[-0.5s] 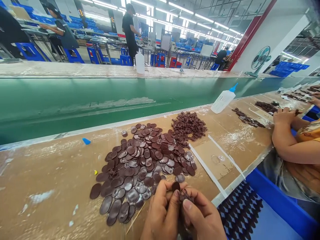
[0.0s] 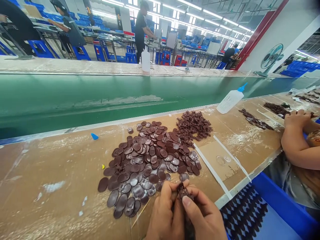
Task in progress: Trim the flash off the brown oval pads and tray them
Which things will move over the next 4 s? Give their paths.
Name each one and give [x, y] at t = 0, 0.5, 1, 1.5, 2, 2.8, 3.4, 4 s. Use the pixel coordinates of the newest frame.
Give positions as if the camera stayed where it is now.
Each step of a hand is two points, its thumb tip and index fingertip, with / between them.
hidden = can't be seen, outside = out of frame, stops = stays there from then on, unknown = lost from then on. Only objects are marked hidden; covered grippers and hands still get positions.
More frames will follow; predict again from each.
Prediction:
left hand: [183, 193]/[183, 189] [180, 198]/[183, 181] [187, 214]/[185, 185] [185, 212]/[184, 184] [185, 210]/[184, 183] [184, 210]/[183, 184] [185, 209]/[184, 183] [184, 207]/[182, 183]
right hand: [185, 196]/[181, 195] [187, 192]/[180, 198] [190, 196]/[182, 199] [188, 197]/[181, 201] [189, 196]/[182, 202] [189, 195]/[181, 199] [187, 195]/[181, 195] [187, 194]/[181, 196]

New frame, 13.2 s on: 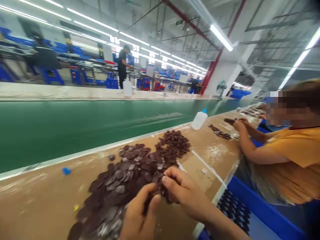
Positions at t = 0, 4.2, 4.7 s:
small brown plastic figure: hidden [212, 170] [181, 202]
left hand: [159, 197]/[159, 193] [167, 205]/[172, 202] [167, 202]/[169, 198]
right hand: [160, 175]/[162, 184] [212, 171]/[213, 176] [182, 203]/[180, 208]

